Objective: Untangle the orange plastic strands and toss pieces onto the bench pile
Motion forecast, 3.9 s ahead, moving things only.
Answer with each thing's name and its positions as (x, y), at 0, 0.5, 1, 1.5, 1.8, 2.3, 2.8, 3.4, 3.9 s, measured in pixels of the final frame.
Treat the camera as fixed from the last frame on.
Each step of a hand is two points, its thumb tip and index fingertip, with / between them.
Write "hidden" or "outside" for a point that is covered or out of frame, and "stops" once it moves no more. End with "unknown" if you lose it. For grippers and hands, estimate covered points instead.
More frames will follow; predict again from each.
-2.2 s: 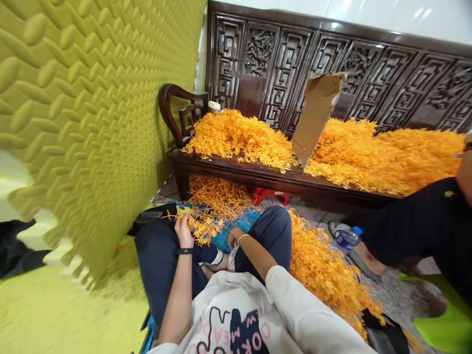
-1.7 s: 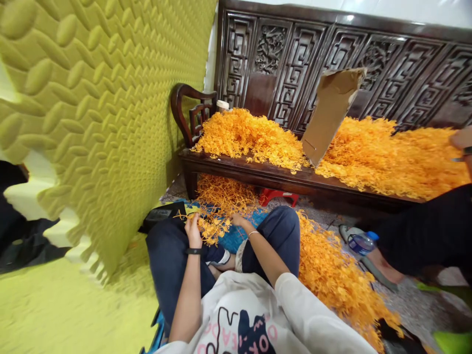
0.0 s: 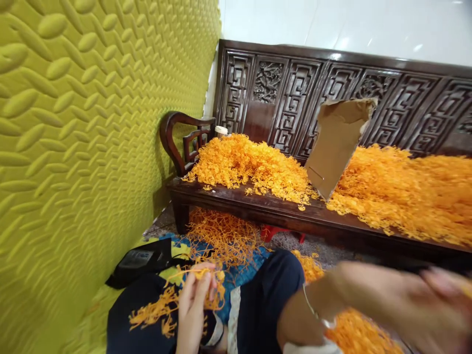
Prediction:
branched orange plastic strand bunch: (181, 295) (215, 277) (176, 282) (171, 284) (168, 287) (164, 290) (167, 286) (232, 279) (221, 275)
small orange plastic piece: hidden hidden hidden hidden hidden (243, 226) (296, 153) hidden hidden
left hand: (208, 272)/(211, 269) (220, 262)/(225, 254) (170, 264)/(173, 255) (162, 266)/(166, 257) (159, 268)/(161, 260) (155, 269)/(157, 262) (162, 265)/(164, 258) (229, 263)/(236, 263) (212, 259)/(212, 245)

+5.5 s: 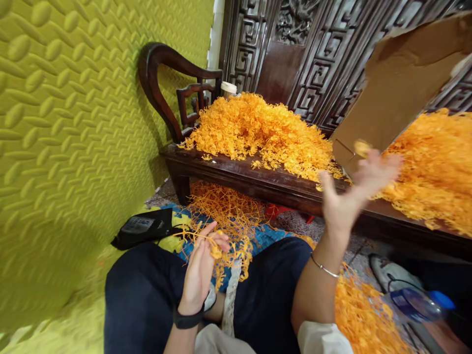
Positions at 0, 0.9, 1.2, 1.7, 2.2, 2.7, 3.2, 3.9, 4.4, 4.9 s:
branched orange plastic strand bunch: (220, 248) (199, 255) (209, 256) (208, 275) (207, 245) (198, 247) (203, 245) (242, 256) (248, 263) (240, 270)
small orange plastic piece: hidden hidden hidden (218, 235) outside hidden hidden hidden hidden hidden
left hand: (204, 238)/(214, 225) (205, 245)/(204, 239) (212, 248)/(211, 245) (206, 270)/(205, 266) (185, 249)/(188, 240) (149, 257)/(164, 242) (214, 247)/(199, 234) (237, 256)/(232, 268) (246, 268)/(245, 272) (250, 277)/(246, 288)
right hand: (308, 185)/(317, 163) (211, 248)/(216, 241) (224, 222)/(227, 229) (224, 243)/(212, 246) (350, 182)/(342, 168) (230, 230)/(219, 209) (219, 232)/(221, 223) (267, 192)/(270, 191) (275, 198)/(280, 198) (369, 197)/(373, 203)

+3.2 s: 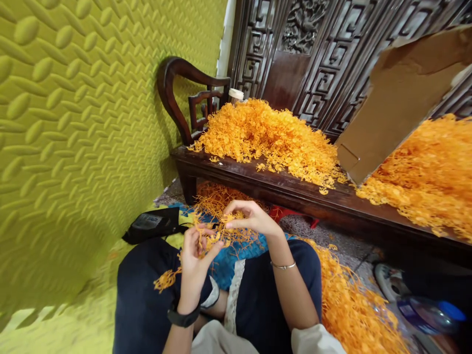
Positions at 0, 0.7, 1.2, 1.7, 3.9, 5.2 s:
branched orange plastic strand bunch: (210, 239) (246, 250) (251, 256) (244, 264) (214, 251) (215, 246)
left hand: (220, 242)/(206, 229) (241, 251)/(236, 262) (249, 262)/(248, 266) (253, 271)/(249, 282) (223, 258)/(223, 268) (226, 250)/(223, 254)
right hand: (225, 227)/(227, 220) (271, 192)/(274, 191) (278, 197)/(283, 197) (368, 198)/(372, 204) (311, 191)/(323, 172) (236, 212)/(239, 213)

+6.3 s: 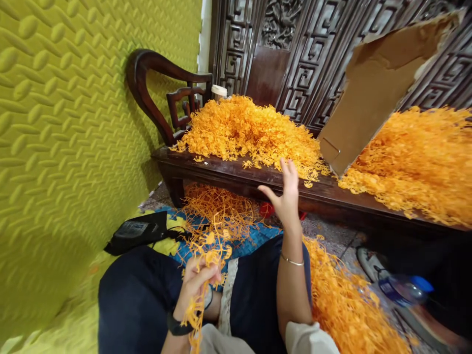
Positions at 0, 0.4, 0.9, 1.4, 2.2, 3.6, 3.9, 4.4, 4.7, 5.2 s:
branched orange plastic strand bunch: (206, 260) (202, 260) (214, 254) (212, 256) (199, 258) (195, 256) (187, 259) (198, 258) (196, 253) (201, 255)
left hand: (216, 265)/(216, 284) (212, 268)/(212, 282) (222, 256)/(217, 282) (222, 265)/(218, 286) (213, 255)/(210, 282) (201, 258)/(204, 276) (192, 258)/(198, 268) (208, 250)/(204, 273) (201, 244)/(206, 258) (212, 248)/(215, 256)
right hand: (266, 185)/(283, 162) (219, 241)/(213, 236) (257, 189)/(259, 193) (269, 184)/(280, 164) (220, 215)/(223, 215) (253, 188)/(249, 183) (206, 238)/(203, 236) (253, 192)/(252, 196) unknown

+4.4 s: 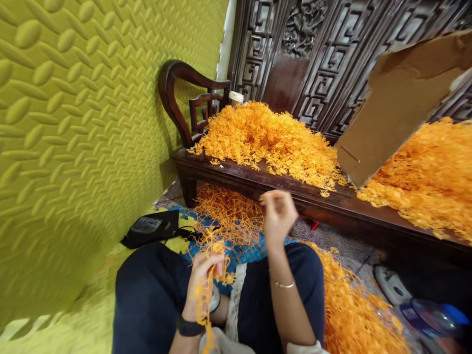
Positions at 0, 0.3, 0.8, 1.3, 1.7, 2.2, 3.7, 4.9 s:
branched orange plastic strand bunch: (212, 258) (210, 252) (214, 255) (212, 261) (225, 263) (221, 268) (215, 269) (198, 248)
left hand: (222, 251)/(218, 273) (215, 245)/(220, 258) (226, 249)/(228, 257) (220, 245)/(225, 259) (227, 252)/(232, 274) (213, 245)/(227, 245) (196, 255)/(191, 242) (180, 250)/(173, 247)

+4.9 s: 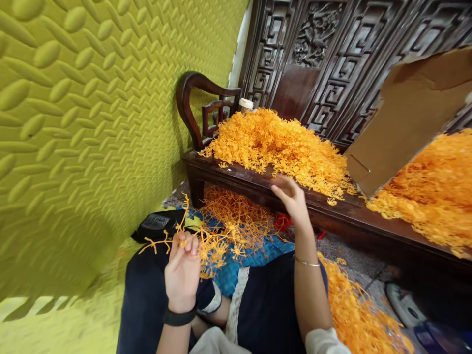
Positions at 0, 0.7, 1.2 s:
branched orange plastic strand bunch: (205, 244) (226, 253) (206, 243)
left hand: (189, 245)/(183, 242) (208, 244)/(205, 247) (190, 243)/(186, 246)
right hand: (272, 182)/(273, 172) (254, 192)/(253, 198) unknown

